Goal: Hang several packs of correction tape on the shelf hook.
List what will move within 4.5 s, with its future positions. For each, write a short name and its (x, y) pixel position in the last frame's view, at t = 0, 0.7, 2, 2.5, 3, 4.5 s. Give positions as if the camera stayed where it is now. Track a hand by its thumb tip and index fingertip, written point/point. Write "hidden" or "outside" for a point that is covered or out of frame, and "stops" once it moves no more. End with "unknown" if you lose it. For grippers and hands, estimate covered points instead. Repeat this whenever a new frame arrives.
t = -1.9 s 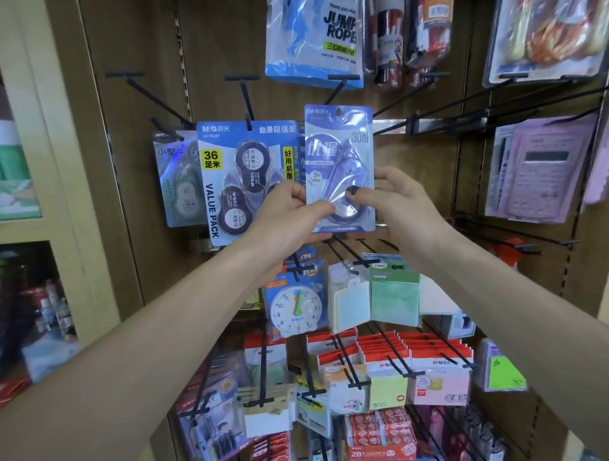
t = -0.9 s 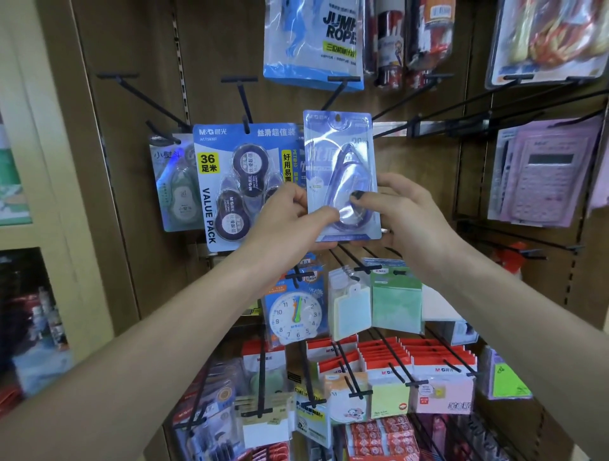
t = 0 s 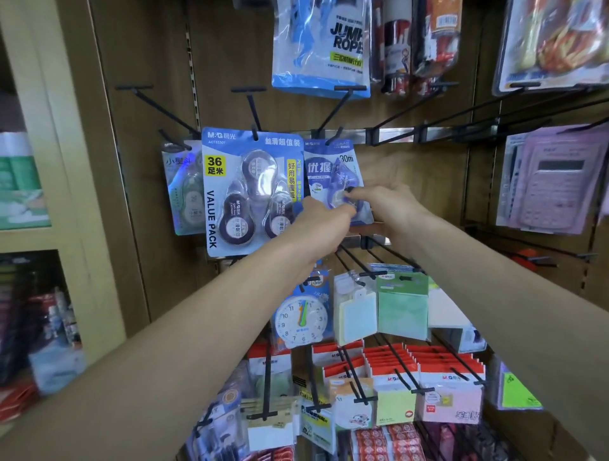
left hand: (359, 198)/(321, 200) (357, 227)/(347, 214) outside outside outside outside
right hand: (341, 195)/(347, 193) (352, 207)/(372, 203) outside outside outside outside

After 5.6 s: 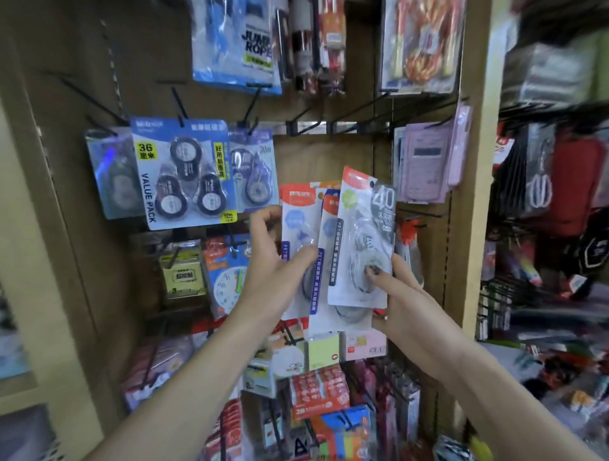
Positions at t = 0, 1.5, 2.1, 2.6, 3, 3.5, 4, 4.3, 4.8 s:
orange-label 40m correction tape pack: (314, 242) (323, 166) (320, 170) (303, 166) (296, 167) stops
purple-label 40m correction tape pack: (306, 250) (319, 178) (318, 180) (304, 175) (298, 174) (309, 173) (321, 161) (320, 158) (308, 166)
purple-label 40m correction tape pack: (341, 263) (349, 188) (349, 185) (334, 177) (327, 174) (343, 188) (350, 186) (347, 184) (337, 184)
black-label 40m correction tape pack: (363, 239) (364, 169) (363, 167) (341, 160) (334, 160) (353, 170) (366, 165) (362, 162) (349, 166)
left hand: (314, 251)/(293, 215) (323, 170)/(310, 132) (321, 164)/(311, 133) (316, 170)/(314, 169) (309, 173)/(315, 175) (321, 188)/(313, 162) (326, 193)/(319, 150) (324, 187)/(321, 146) (316, 182)/(312, 167)
right hand: (364, 264)/(376, 239) (366, 182)/(361, 177) (362, 176)/(357, 172) (336, 160)/(334, 165) (327, 159)/(327, 164) (352, 179)/(348, 182) (368, 184)/(363, 172) (363, 178)/(362, 172) (342, 171)/(343, 175)

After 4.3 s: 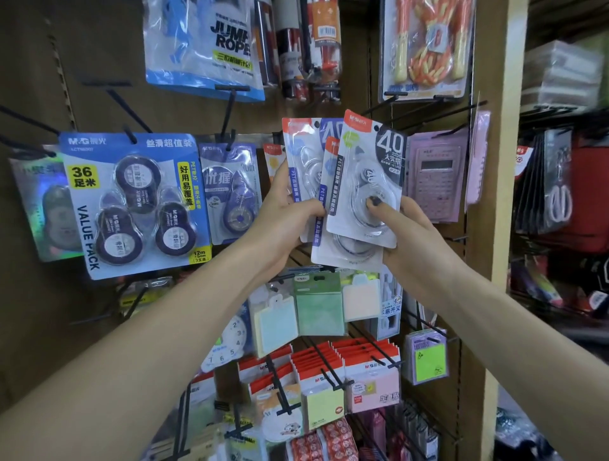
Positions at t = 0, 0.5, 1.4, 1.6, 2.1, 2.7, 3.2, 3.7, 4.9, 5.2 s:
purple-label 40m correction tape pack: (316, 181) (300, 189) (278, 189) (278, 189) (278, 189) (278, 189) (278, 189) (278, 189) hidden hidden
purple-label 40m correction tape pack: (350, 209) (337, 208) (323, 206) (331, 207) (330, 189) (323, 183) (314, 189) (293, 186) (280, 186) (280, 186)
black-label 40m correction tape pack: (366, 181) (348, 185) (333, 195) (337, 203) (334, 201) (338, 199) (334, 200) (313, 188) (324, 182) (312, 185)
left hand: (321, 214)/(315, 163) (311, 206)/(305, 187) (313, 209)/(305, 217) (317, 223)/(304, 214) (332, 216)/(312, 199) (333, 209)/(309, 186) (330, 201)/(306, 189) (314, 201)/(309, 202) (330, 200)/(306, 192) (317, 198)/(305, 192)
right hand: (371, 202)/(368, 194) (343, 193)/(343, 196) (336, 210)/(328, 201) (339, 222)/(334, 198) (349, 234)/(340, 193) (350, 225)/(342, 202) (347, 221)/(338, 203) (314, 198)/(306, 197) (335, 201)/(333, 187) (322, 197)/(325, 196)

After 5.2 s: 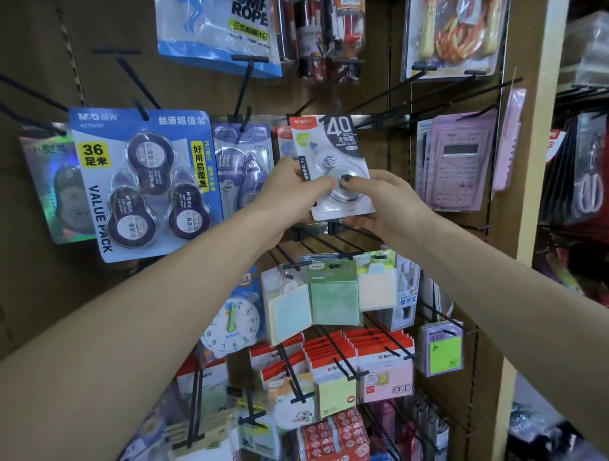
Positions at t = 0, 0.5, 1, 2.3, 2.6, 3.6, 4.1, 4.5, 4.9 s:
black-label 40m correction tape pack: (331, 167) (309, 169) (303, 169) stops
black-label 40m correction tape pack: hidden hidden hidden outside outside outside outside outside (411, 429)
teal 24m tape pack: hidden hidden hidden outside outside outside outside outside (372, 436)
teal 24m tape pack: hidden hidden hidden outside outside outside outside outside (395, 455)
left hand: (336, 182)/(324, 176) (337, 182)/(303, 187) (344, 226)/(330, 201) outside outside outside outside outside (391, 436)/(363, 381)
right hand: (341, 181)/(344, 181) (309, 177)/(330, 184) (387, 196)/(393, 183) outside outside outside outside outside (416, 449)/(413, 415)

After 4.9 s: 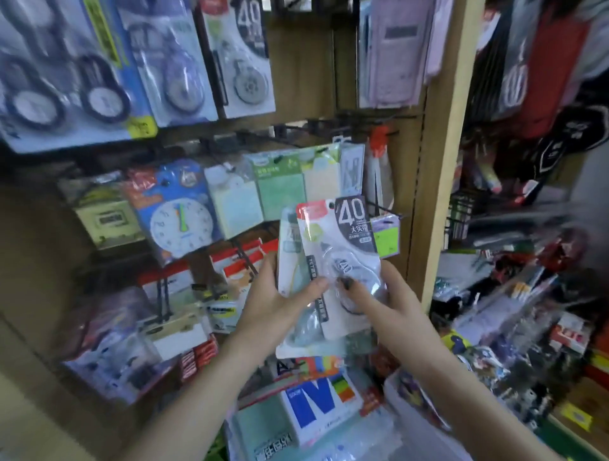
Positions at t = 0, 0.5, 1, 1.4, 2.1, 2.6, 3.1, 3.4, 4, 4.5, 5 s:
black-label 40m correction tape pack: (341, 266) (310, 92) (287, 27) (281, 30) (258, 46) (244, 56) stops
teal 24m tape pack: (314, 285) (274, 127) (268, 72) (268, 76) (267, 134) (264, 136) (299, 86) (313, 50) (336, 28) (346, 29) (315, 45)
teal 24m tape pack: (330, 290) (290, 133) (283, 77) (282, 81) (273, 101) (272, 106) (307, 95) (329, 81) (360, 70) (366, 65) (344, 63)
left hand: (327, 279)/(307, 249) (292, 120)/(264, 99) (275, 42)/(267, 47) (270, 32)/(256, 53) (262, 80)/(265, 112) (263, 88)/(272, 115) (309, 77)/(282, 71) (339, 79)/(299, 48) (350, 62)/(316, 25) (362, 48)/(331, 26) (350, 43)/(309, 61)
right hand: (348, 286)/(347, 267) (320, 100)/(316, 89) (295, 13)/(296, 11) (291, 20)/(292, 25) (252, 22)/(284, 61) (255, 57)/(284, 87) (312, 54)/(321, 92) (342, 61)/(328, 76) (368, 54)/(357, 34) (373, 49)/(364, 37) (337, 34)/(338, 53)

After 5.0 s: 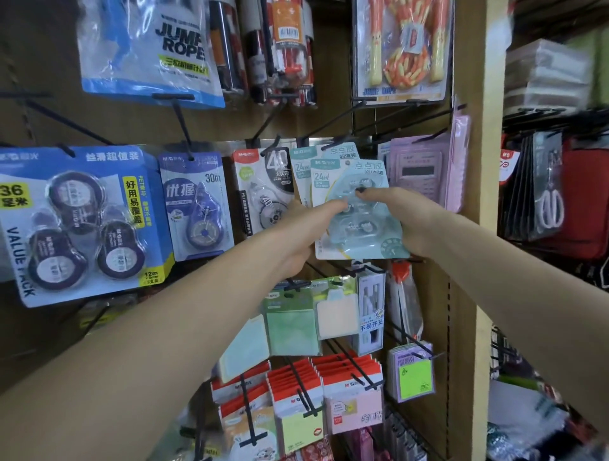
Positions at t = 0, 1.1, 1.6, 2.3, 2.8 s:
teal 24m tape pack: (357, 209) (347, 206) (354, 192) (325, 194) (321, 193)
left hand: (361, 198)/(327, 198) (342, 256)/(340, 228) (353, 235)/(346, 212) (326, 228)/(303, 221) (321, 226)/(304, 211)
right hand: (349, 189)/(354, 192) (356, 222)/(359, 184) (360, 201)/(368, 171) (324, 198)/(333, 182) (332, 199)/(371, 177)

